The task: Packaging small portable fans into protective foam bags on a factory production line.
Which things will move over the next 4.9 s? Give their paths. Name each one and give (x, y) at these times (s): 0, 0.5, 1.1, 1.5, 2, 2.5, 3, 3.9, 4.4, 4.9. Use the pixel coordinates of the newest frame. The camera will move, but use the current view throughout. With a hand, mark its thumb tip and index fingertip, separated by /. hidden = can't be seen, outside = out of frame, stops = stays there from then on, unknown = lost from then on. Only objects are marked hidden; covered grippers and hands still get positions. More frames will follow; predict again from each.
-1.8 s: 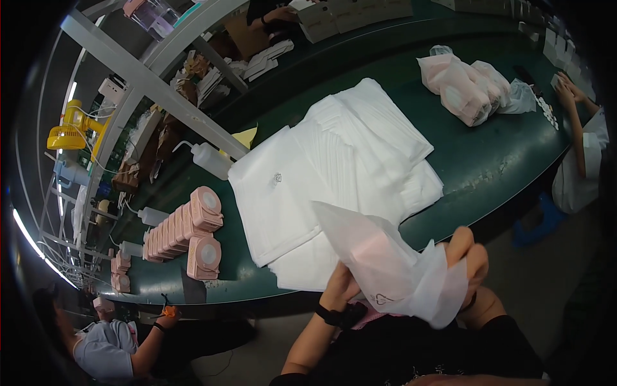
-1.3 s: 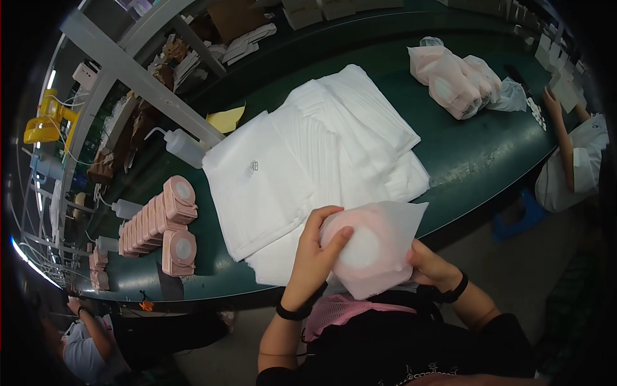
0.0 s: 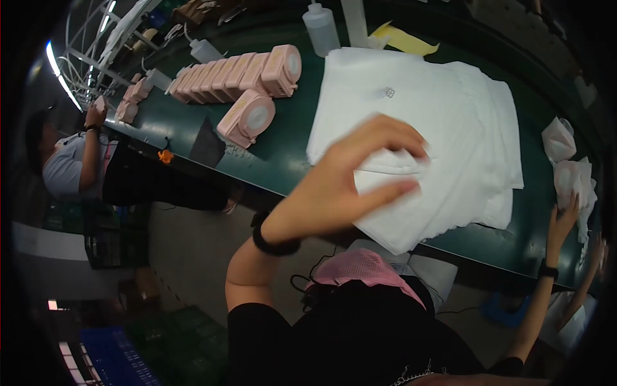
pink record-player-shaped fan: (247, 118) (290, 126) (469, 215) (498, 212) (515, 218) (521, 240) (477, 219) (449, 259) (464, 234) (462, 206)
white foam bag: hidden hidden hidden hidden (419, 118) (421, 121) (438, 145) (433, 176) (466, 189) (473, 207)
left hand: (390, 224)/(404, 196) (279, 146)/(272, 114) (390, 245)/(406, 192) (399, 228)/(418, 179) (412, 166)/(408, 128) (405, 183)/(417, 166) (442, 204)/(446, 196) (433, 186)/(432, 183) (445, 241)/(452, 231) (442, 288)/(454, 284)
right hand: (562, 196)/(573, 183) (506, 244)/(513, 229) (486, 242)/(471, 215) (485, 236)/(471, 228) (511, 256)/(524, 237) (519, 281)/(525, 254) (489, 251)/(473, 223) (445, 286)/(466, 266) (463, 265)/(463, 240) (460, 235)/(455, 214)

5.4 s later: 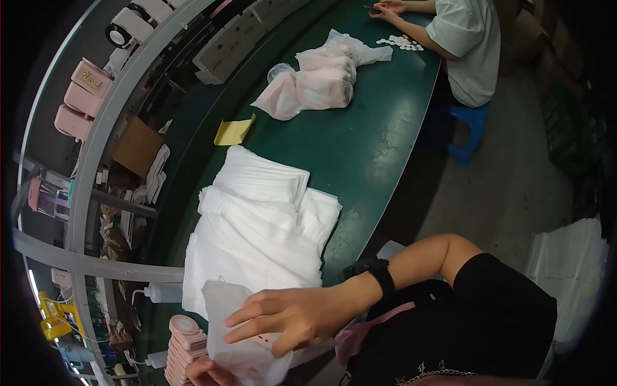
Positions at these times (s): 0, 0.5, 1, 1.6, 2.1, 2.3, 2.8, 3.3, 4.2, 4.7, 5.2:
pink record-player-shaped fan: (249, 347) (239, 373) (313, 353) (287, 209) (331, 64) (306, 88) (317, 96) stops
pink record-player-shaped fan: (213, 377) (213, 377) (213, 377) (213, 377) (206, 369) (210, 375) (232, 316) (315, 289) (321, 285) (324, 281) (317, 282)
white foam bag: (246, 336) (251, 363) (311, 350) (286, 203) (323, 66) (300, 91) (316, 96) stops
left hand: (213, 364)/(205, 357) (253, 346)/(249, 322) (297, 378)/(278, 347) (242, 322)/(226, 310) (213, 359)/(195, 364) (212, 367)/(191, 369) (234, 344)/(208, 330) (266, 305)/(282, 272) (275, 289)/(297, 280) (282, 287)/(297, 277) (271, 285)/(290, 272)
right hand: (280, 346)/(269, 343) (277, 370)/(266, 372) (300, 303)/(292, 303) (307, 202)/(302, 186) (331, 59)/(321, 45) (316, 78)/(300, 68) (295, 301)/(247, 269) (345, 302)/(309, 271) (347, 304)/(312, 283) (336, 285)/(325, 266) (341, 252)/(321, 248)

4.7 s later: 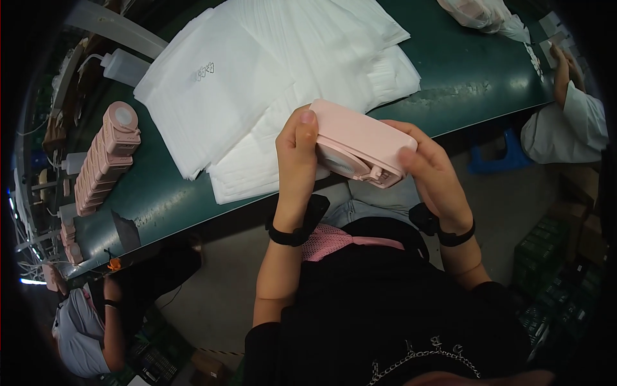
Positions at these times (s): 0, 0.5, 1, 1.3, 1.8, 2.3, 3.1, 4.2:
pink record-player-shaped fan: (361, 144) (360, 137) (377, 135) (406, 104) (453, 88) (389, 91) (383, 156) (377, 176)
white foam bag: hidden hidden hidden (219, 79) (242, 80) (277, 94) (283, 94) (248, 125)
left hand: (308, 111)/(327, 115) (292, 101)/(319, 105) (283, 102)/(294, 96) (252, 130)/(235, 112) (257, 128)/(252, 114) (345, 118)/(342, 116) (312, 126)/(313, 120) (350, 132)/(343, 128)
right hand: (397, 158)/(380, 128) (437, 128)/(393, 105) (430, 137)/(396, 110) (436, 117)/(387, 115) (469, 117)/(421, 95) (421, 117)/(372, 107) (392, 163)/(352, 133) (397, 189)/(398, 136)

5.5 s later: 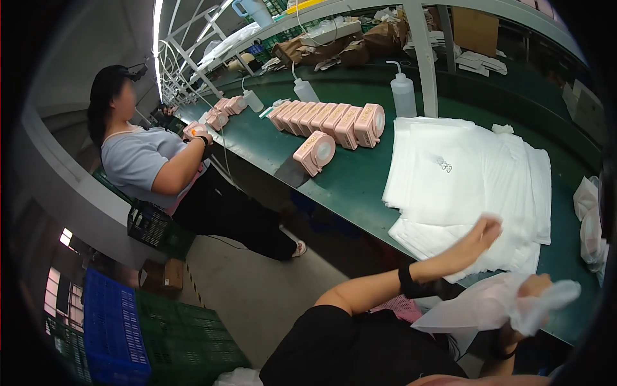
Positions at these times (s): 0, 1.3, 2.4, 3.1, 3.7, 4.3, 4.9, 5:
pink record-player-shaped fan: (487, 303) (588, 219) (580, 226) stops
pink record-player-shaped fan: (314, 152) (311, 153) (479, 259) (482, 275) (476, 297) (474, 272) (551, 353) (552, 351)
white foam bag: (492, 304) (588, 216) (581, 228) stops
left hand: (498, 234)/(505, 231) (336, 141)/(317, 125) (465, 240)/(465, 226) (482, 283)/(480, 227) (472, 320)/(480, 267) (476, 264)/(468, 236) (455, 223)/(454, 215) (456, 221)/(454, 215)
right hand: (514, 306)/(517, 303) (585, 246)/(600, 232) (478, 301)/(504, 269) (478, 311)/(506, 276) (464, 310)/(497, 282) (495, 314)/(506, 277) unknown

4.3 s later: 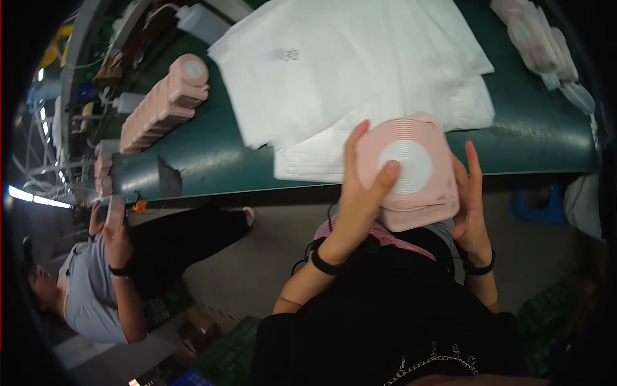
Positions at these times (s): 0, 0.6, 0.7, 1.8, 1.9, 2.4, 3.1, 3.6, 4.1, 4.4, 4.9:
pink record-player-shaped fan: (408, 172) (568, 218) (568, 219) (488, 213) (456, 215) (441, 141) (440, 126) (430, 200) (452, 196) (427, 191) (417, 196)
white foam bag: (299, 77) (299, 76) (298, 75) (366, 120) (369, 121) (376, 129) (419, 111) (437, 189) (470, 212) (438, 195) (424, 192)
left hand: (402, 166)/(370, 124) (348, 112)/(340, 103) (346, 110)/(340, 103) (403, 118)/(400, 120) (413, 126)/(409, 128) (458, 193)/(455, 185) (466, 224)/(470, 217) (403, 318)/(387, 231) (383, 171)/(404, 168) (366, 227)/(396, 173) (390, 170)/(382, 126)
right hand: (468, 227)/(459, 145) (582, 216)/(568, 152) (580, 218)/(567, 153) (512, 201)/(485, 183) (500, 196)/(471, 181) (460, 187)/(461, 147) (476, 171)/(476, 144) (421, 233)/(427, 216) (477, 211)/(468, 190) (463, 185)/(449, 169) (437, 215)/(428, 170)

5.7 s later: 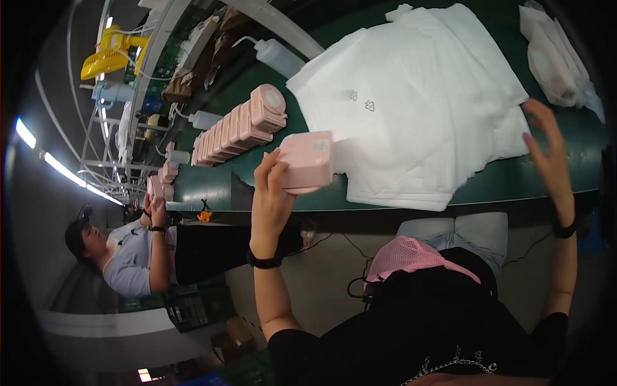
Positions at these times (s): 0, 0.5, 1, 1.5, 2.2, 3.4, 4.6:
pink record-player-shaped fan: (306, 162) (435, 180) (490, 156) (464, 189) (459, 187) (487, 175) (501, 197)
white foam bag: hidden hidden (376, 115) (374, 115) (359, 123) (401, 141) (434, 182)
left hand: (298, 183)/(290, 159) (404, 174)/(387, 138) (426, 176)/(419, 157) (410, 163)/(407, 148) (462, 204)/(426, 143) (433, 166)/(433, 166) (388, 151)/(410, 153)
right hand: (533, 137)/(531, 104) (462, 220)/(461, 161) (518, 193)/(517, 153) (500, 220)/(488, 173) (478, 231)/(493, 175) (512, 216)/(494, 177) (521, 232)/(501, 188)

